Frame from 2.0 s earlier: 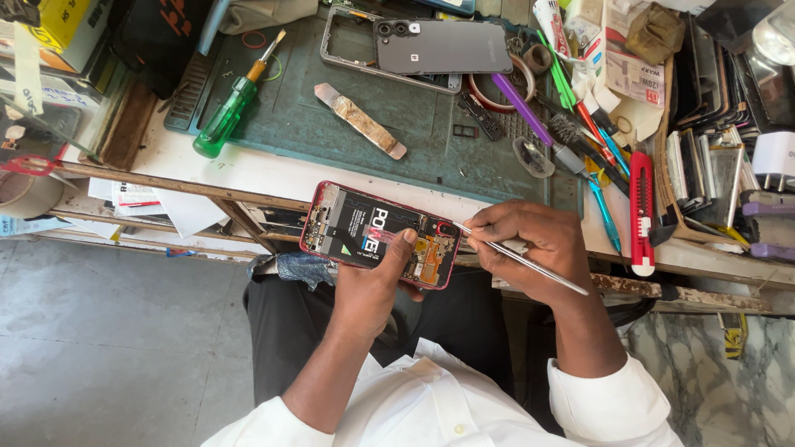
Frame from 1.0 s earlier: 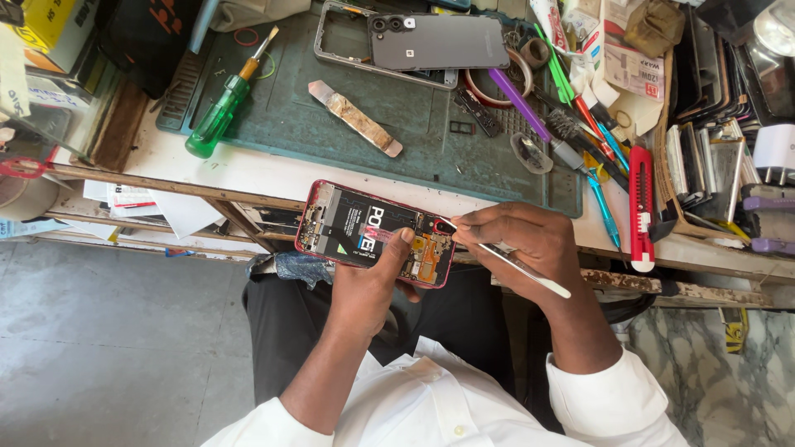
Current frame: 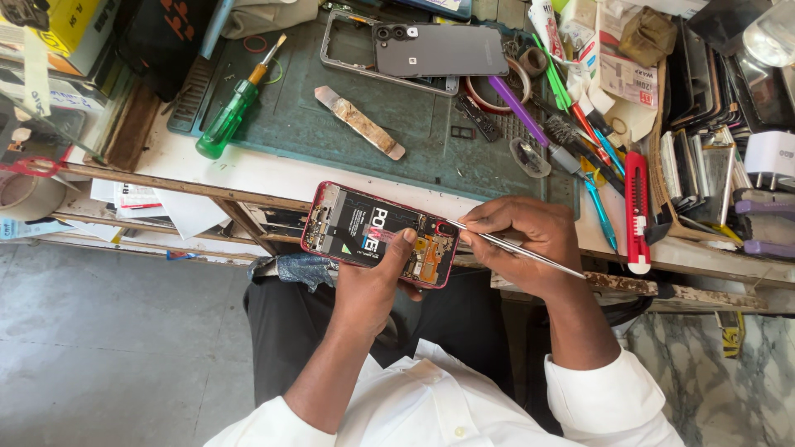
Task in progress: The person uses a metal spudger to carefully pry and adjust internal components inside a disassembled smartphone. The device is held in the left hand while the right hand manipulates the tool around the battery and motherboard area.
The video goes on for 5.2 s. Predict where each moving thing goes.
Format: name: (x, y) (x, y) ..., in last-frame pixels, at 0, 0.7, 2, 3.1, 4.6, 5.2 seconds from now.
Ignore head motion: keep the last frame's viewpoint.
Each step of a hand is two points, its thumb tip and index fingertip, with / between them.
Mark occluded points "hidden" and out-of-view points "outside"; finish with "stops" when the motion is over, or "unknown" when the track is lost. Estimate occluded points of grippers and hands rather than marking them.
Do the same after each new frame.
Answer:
thin metal tweezers-like spudger: (518, 251) (502, 266) (496, 245) (500, 251) (501, 253) (491, 251)
left hand: (409, 232)/(410, 231) (409, 234)/(408, 231) (396, 229)/(393, 226) (409, 234)/(409, 229) stops
right hand: (469, 239)/(475, 229) (457, 247)/(469, 243) (452, 234)/(458, 224) (451, 235)/(457, 227) (453, 238)/(459, 229) (438, 235)/(450, 231)

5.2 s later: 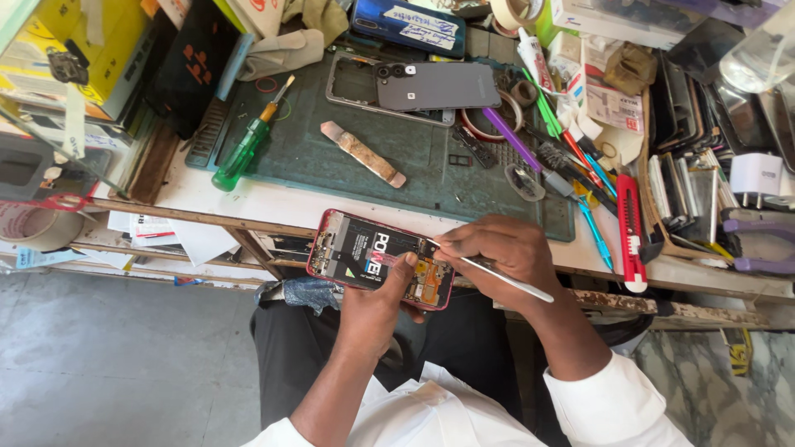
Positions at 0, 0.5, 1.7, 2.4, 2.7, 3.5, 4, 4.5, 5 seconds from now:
opened red smartphone: (381, 260) (383, 255) (381, 255) (384, 251) (385, 252) (373, 249) (376, 251) (371, 253) (349, 151)
thin metal tweezers-like spudger: (492, 272) (504, 253) (488, 267) (507, 253) (520, 249) (527, 300) (517, 297) (546, 317) (545, 309)
left hand: (411, 254)/(412, 253) (411, 251)/(409, 248) (410, 252)/(412, 248) (412, 247)/(413, 246) (409, 248)/(405, 244) (397, 244)/(394, 234) (398, 250)/(389, 232) (385, 243)/(394, 249) (382, 155)/(388, 169)
right hand: (440, 257)/(451, 253) (453, 245)/(463, 242) (439, 255)/(449, 246) (455, 247)/(462, 238) (466, 240)/(474, 231) (469, 287)/(481, 288) (492, 285)/(479, 277) (493, 298)/(480, 290) (489, 261)/(474, 255)

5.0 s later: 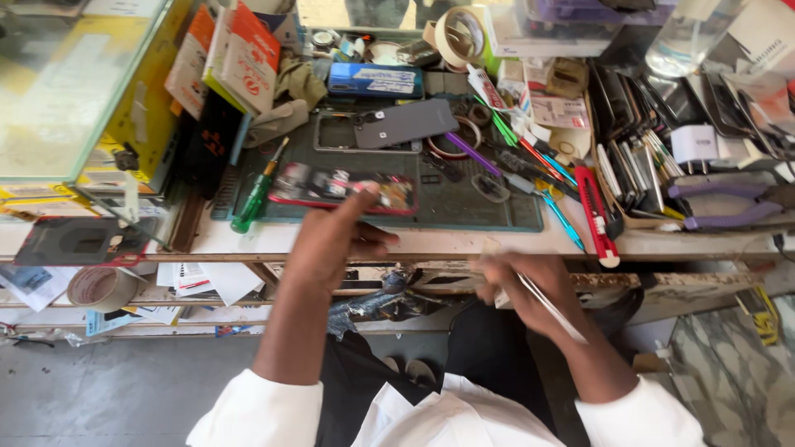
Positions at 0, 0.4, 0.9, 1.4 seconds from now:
opened red smartphone: (344, 189) (302, 201) (354, 197) (358, 209)
thin metal tweezers-like spudger: (544, 302) (390, 208) (461, 183) (432, 205)
flat tape-wrapped pry blade: (363, 180) (370, 175) (380, 168) (376, 167)
left hand: (371, 187)/(381, 199) (329, 199)/(334, 197) (386, 205)/(390, 213) (387, 224)/(399, 243)
right hand: (484, 265)/(471, 262) (390, 191)/(373, 167) (410, 200)/(418, 175) (394, 239)/(410, 196)

